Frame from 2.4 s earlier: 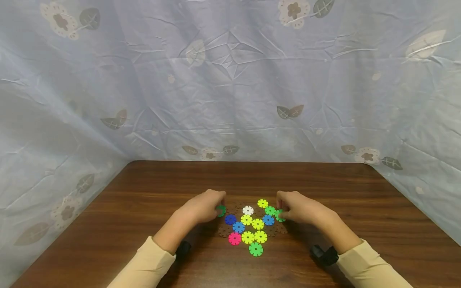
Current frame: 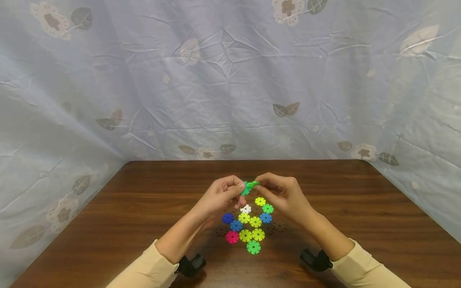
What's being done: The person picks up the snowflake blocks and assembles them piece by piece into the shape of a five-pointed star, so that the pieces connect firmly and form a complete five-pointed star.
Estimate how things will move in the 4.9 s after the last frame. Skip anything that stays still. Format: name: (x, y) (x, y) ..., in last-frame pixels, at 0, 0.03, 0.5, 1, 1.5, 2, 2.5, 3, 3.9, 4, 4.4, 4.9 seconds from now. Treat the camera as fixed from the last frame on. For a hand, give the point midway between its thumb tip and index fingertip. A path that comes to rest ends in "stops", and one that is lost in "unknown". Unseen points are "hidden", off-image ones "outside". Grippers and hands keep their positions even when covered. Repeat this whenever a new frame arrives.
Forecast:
light green snowflake block: (252, 184) (252, 184) (253, 183) (246, 174) (245, 173) (246, 174) (245, 174) (245, 176) stops
brown snowflake block: (278, 228) (278, 228) (278, 228) (278, 228) (278, 228) (277, 225) (272, 209) (260, 190) (255, 181) stops
right hand: (253, 188) (253, 187) (254, 186) (268, 204) (277, 225) (277, 223) (271, 214) (259, 192) (257, 183) stops

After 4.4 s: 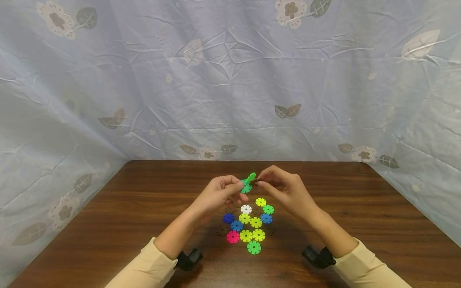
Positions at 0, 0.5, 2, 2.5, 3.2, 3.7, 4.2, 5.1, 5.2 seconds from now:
teal-green snowflake block: (246, 187) (245, 186) (247, 184) (247, 185) (244, 186) (232, 188) (219, 193) hidden hidden
light green snowflake block: (251, 178) (250, 177) (251, 174) (251, 174) (250, 176) (236, 180) (223, 189) (215, 194) (215, 193)
brown snowflake block: (257, 181) (256, 182) (255, 178) (255, 178) (253, 182) (240, 185) (226, 193) (218, 198) (218, 198)
left hand: (243, 186) (242, 186) (244, 184) (244, 184) (247, 187) (234, 190) (221, 197) (213, 203) (213, 203)
right hand: (258, 183) (257, 185) (256, 183) (257, 182) (255, 184) (259, 184) (258, 190) stops

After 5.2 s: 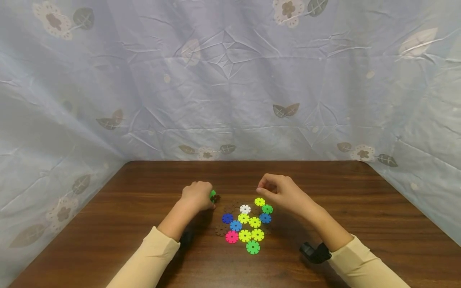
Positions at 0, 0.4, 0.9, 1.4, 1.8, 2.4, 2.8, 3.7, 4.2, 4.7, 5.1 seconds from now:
brown snowflake block: (220, 230) (220, 230) (220, 230) (220, 230) (223, 229) (224, 227) (232, 209) (238, 187) (241, 187) stops
brown snowflake block: (268, 230) (268, 230) (268, 230) (268, 230) (267, 228) (266, 226) (265, 215) (253, 183) stops
left hand: (212, 203) (213, 202) (221, 211) (221, 226) (221, 230) (220, 226) (231, 211) (239, 189) (240, 187) stops
right hand: (257, 192) (260, 195) (262, 206) (266, 226) (266, 230) (266, 227) (263, 219) (255, 184) stops

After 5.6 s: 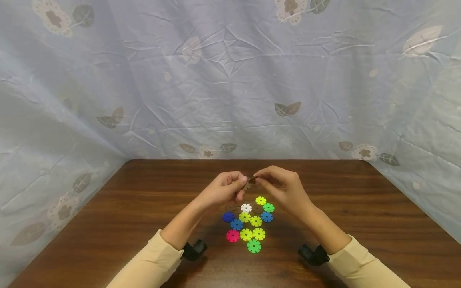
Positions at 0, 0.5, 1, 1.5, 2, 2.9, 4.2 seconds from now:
brown snowflake block: (246, 184) (240, 177) (239, 173) (241, 175) (242, 176) stops
brown snowflake block: (251, 180) (246, 170) (244, 166) (245, 167) (246, 169) (247, 171) (249, 172)
yellow snowflake block: (256, 221) (256, 221) (256, 221) (256, 222) (260, 222) (261, 221) (256, 180)
left hand: (245, 184) (239, 176) (237, 174) (239, 175) (240, 176) stops
right hand: (255, 180) (258, 184) (254, 216) (253, 224) (254, 224) (256, 224) (257, 180)

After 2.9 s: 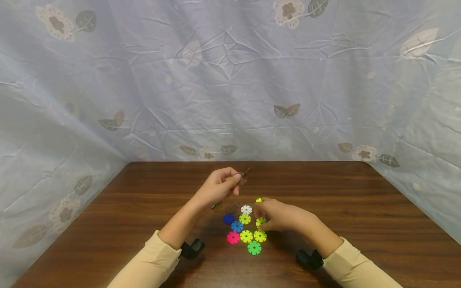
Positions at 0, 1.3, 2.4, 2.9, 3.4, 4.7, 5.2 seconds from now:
brown snowflake block: (241, 179) (243, 180) (243, 181) (243, 181) (245, 182) (240, 187) (217, 204)
brown snowflake block: (247, 172) (248, 173) (249, 173) (249, 173) (250, 173) (245, 180) (221, 198)
yellow snowflake block: (261, 222) (256, 181) (252, 179) (252, 179) (252, 179) (248, 185) (225, 204)
left hand: (240, 180) (241, 180) (241, 181) (242, 182) (244, 181) (244, 193) (220, 210)
right hand: (256, 226) (257, 181) (256, 181) (257, 181) (256, 181) (250, 187) (249, 189)

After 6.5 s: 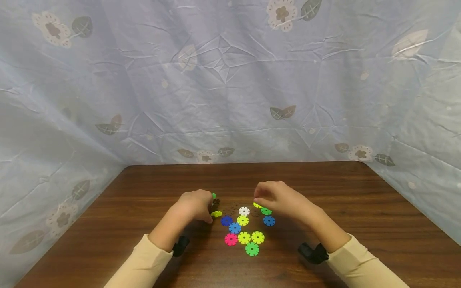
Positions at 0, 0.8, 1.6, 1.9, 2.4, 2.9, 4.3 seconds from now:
pink snowflake block: (230, 239) (230, 239) (228, 241) (227, 225) (233, 201) (237, 198) (239, 199)
light blue snowflake block: (269, 221) (269, 221) (268, 220) (267, 220) (256, 204) (248, 194) (245, 194)
left hand: (209, 217) (225, 227) (231, 236) (229, 220) (233, 199) (236, 195) (240, 195)
right hand: (254, 201) (266, 220) (266, 221) (265, 217) (255, 204) (249, 195) (248, 196)

